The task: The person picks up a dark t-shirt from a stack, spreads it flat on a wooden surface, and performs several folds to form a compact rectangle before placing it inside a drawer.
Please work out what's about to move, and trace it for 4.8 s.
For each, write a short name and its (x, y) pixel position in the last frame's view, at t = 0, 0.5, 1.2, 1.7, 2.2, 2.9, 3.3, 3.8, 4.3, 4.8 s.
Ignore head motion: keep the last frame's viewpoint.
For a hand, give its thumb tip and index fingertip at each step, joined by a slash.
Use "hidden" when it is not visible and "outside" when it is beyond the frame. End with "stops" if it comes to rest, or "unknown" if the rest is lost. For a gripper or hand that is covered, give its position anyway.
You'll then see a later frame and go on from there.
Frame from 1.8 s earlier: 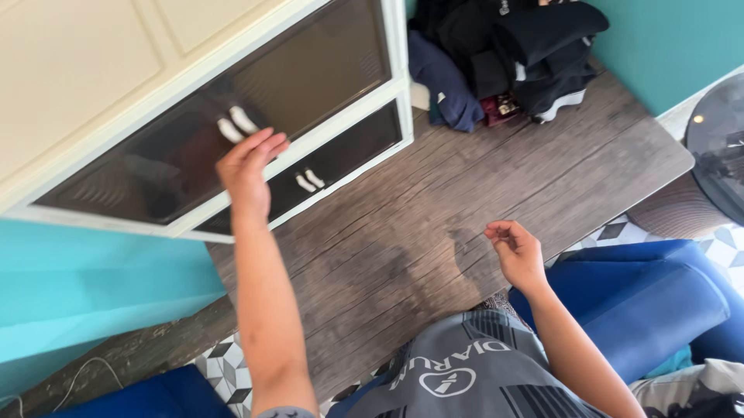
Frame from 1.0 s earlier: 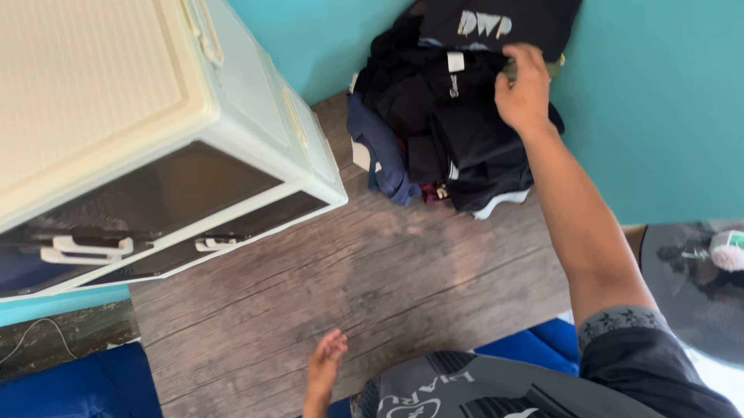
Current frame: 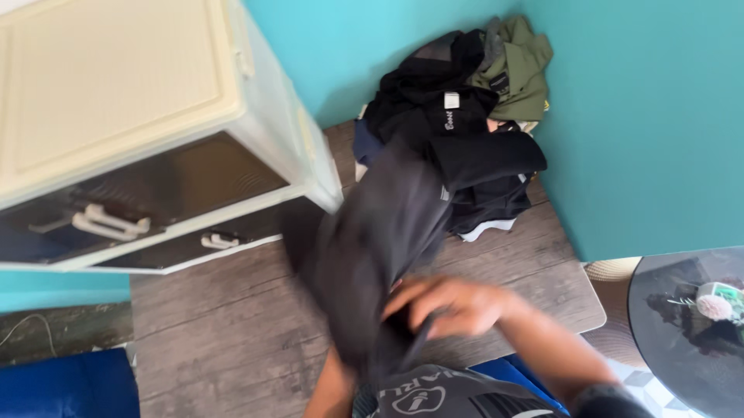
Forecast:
dark printed t-shirt: (366, 255) (350, 384) (315, 363) (264, 373) (275, 344) (354, 299) (350, 300) (341, 304) (349, 307) (327, 332)
left hand: (376, 291)/(381, 275) (320, 383)/(327, 365) (270, 361)/(281, 359) (167, 390)/(191, 369) (275, 286)/(264, 256) (259, 353)/(244, 333) (273, 336)/(268, 320) (248, 318)/(235, 299) (252, 355)/(256, 346) outside
right hand: (438, 336)/(432, 329) (436, 319)/(423, 323) (364, 362)/(370, 340) (358, 374)/(349, 351) (370, 373)/(371, 361) (401, 381)/(410, 385) (451, 371)/(450, 367) (454, 375)/(462, 370) (413, 394)/(419, 390) outside/(437, 415)

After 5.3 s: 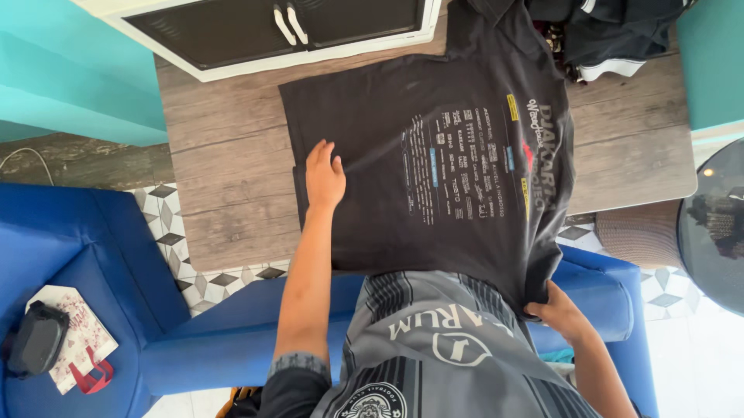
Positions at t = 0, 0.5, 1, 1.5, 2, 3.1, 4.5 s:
dark printed t-shirt: (436, 165) (433, 172) (421, 165) (421, 163) (422, 166) (415, 147) (417, 163)
left hand: (337, 159)/(331, 145) (336, 134)/(322, 127) (331, 125)/(310, 105) (332, 118)/(309, 96) (336, 224)/(322, 208) (336, 159)/(317, 140) (300, 245)/(296, 247)
right hand: (528, 307)/(539, 285) (546, 250)/(570, 239) (454, 109)/(474, 78) (461, 109)/(484, 80) (526, 208)/(532, 193) (478, 132)/(488, 106) (545, 253)/(534, 243)

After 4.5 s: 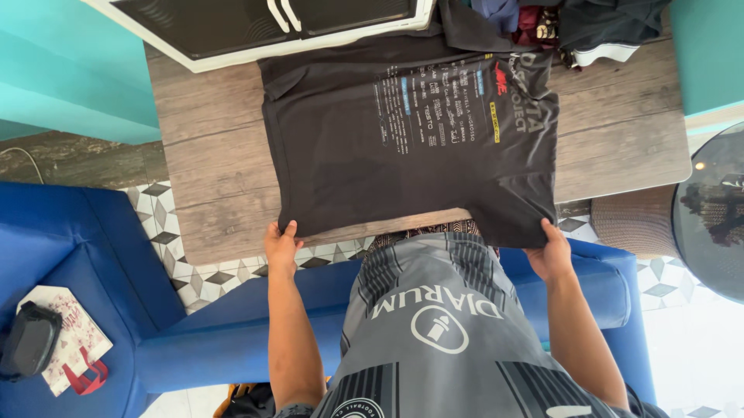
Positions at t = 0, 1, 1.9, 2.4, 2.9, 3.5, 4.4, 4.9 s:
dark printed t-shirt: (413, 134) (409, 111) (407, 101) (412, 111) (411, 119) (408, 129) stops
left hand: (294, 222)/(290, 224) (274, 193)/(277, 182) (284, 182)/(263, 164) (294, 195)/(281, 193) (293, 215)/(280, 214) (296, 232)/(275, 217) (341, 185)/(339, 180) (320, 199)/(309, 184)
right hand: (541, 220)/(530, 211) (538, 140)/(539, 140) (539, 113)/(553, 108) (538, 164)/(547, 158) (552, 160)/(556, 165) (557, 180)/(559, 186) (549, 118)/(550, 117) (550, 160)/(561, 156)

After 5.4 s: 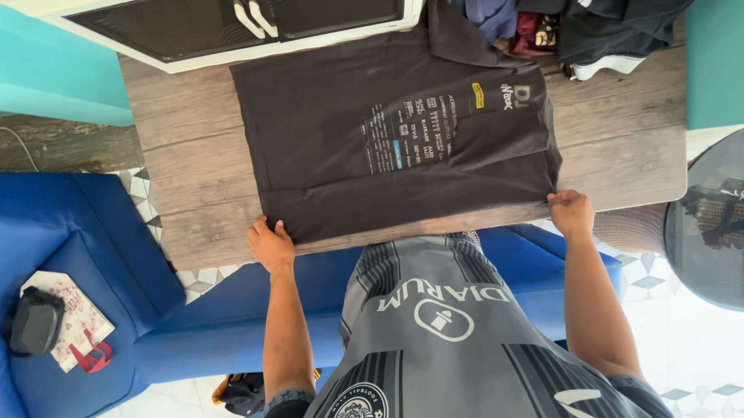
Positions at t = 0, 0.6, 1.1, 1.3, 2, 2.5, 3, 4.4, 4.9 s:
dark printed t-shirt: (398, 130) (394, 126) (397, 123) (399, 126) (405, 134) (398, 139) (398, 141) (407, 137) (407, 142)
left hand: (281, 222)/(263, 217) (292, 214)/(273, 201) (299, 210)/(285, 196) (303, 203)/(291, 189) (343, 205)/(317, 185) (446, 151)/(434, 136) (455, 143)/(456, 135) (469, 164)/(466, 157) (468, 185)/(465, 163)
right hand: (550, 195)/(557, 199) (533, 158)/(536, 149) (466, 118)/(465, 112) (466, 114)/(464, 110) (500, 177)/(529, 155) (534, 120)/(539, 126) (538, 124)/(535, 114) (540, 151)/(543, 137) (533, 167)/(547, 138)

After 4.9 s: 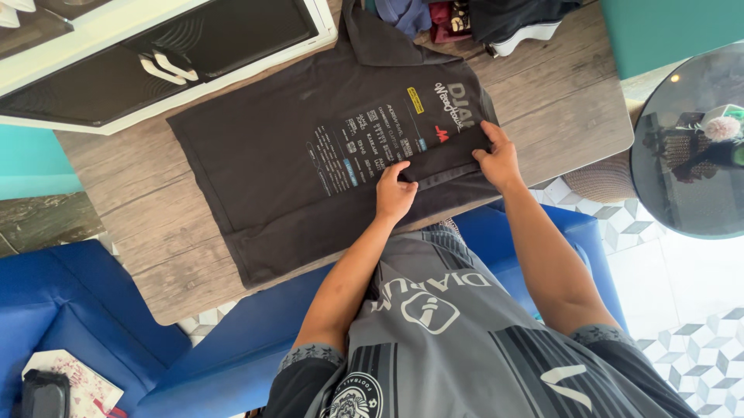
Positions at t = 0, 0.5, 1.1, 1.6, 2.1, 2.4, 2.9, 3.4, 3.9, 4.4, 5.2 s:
dark printed t-shirt: (346, 153) (349, 157) (343, 155) (328, 145) (334, 163) (327, 156) (340, 168) (340, 171) (349, 171) stops
left hand: (416, 181)/(408, 161) (417, 191)/(412, 165) (390, 205)/(381, 175) (236, 158)/(211, 139) (189, 161)/(174, 131) (179, 151)/(168, 141) (194, 183)/(187, 177) (201, 181)/(200, 177) (220, 192)/(212, 180) (221, 192)/(204, 181) (210, 192)/(195, 181)
right hand: (474, 151)/(481, 120) (470, 163)/(469, 142) (435, 176)/(455, 142) (362, 87)/(361, 62) (360, 44)/(358, 5) (380, 2)/outside (458, 72)/(449, 55) (456, 81)/(449, 84) (445, 129)/(451, 97) (437, 140)/(462, 118) (445, 145)/(469, 124)

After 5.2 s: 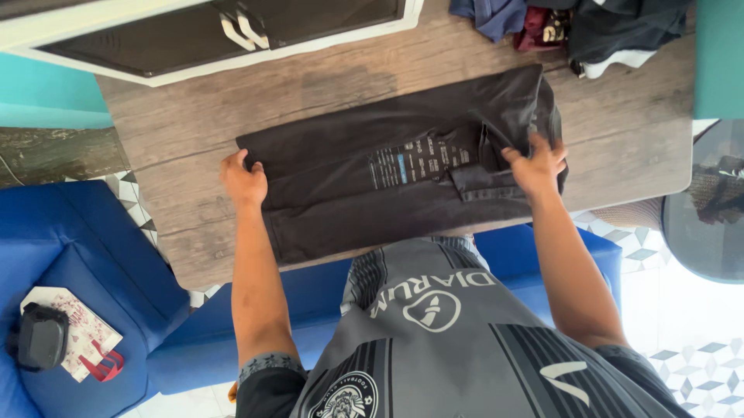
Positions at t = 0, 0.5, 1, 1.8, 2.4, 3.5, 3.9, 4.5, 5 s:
dark printed t-shirt: (405, 165) (403, 165) (402, 164) (402, 165) (405, 169) (388, 182) (390, 186) (389, 192) (383, 185)
left hand: (257, 165)/(244, 152) (247, 149)/(245, 143) (248, 147)/(240, 133) (353, 141)/(347, 114) (288, 170)/(266, 149) (335, 212)/(318, 198) (450, 172)/(462, 132) (451, 169)/(456, 157) (453, 189)/(454, 184)
right hand: (507, 154)/(533, 138) (538, 70)/(541, 77) (537, 72)/(554, 56) (436, 124)/(436, 98) (478, 120)/(485, 91) (466, 202)/(487, 176) (480, 189)/(483, 173) (499, 169)/(496, 151) (515, 109)/(522, 94)

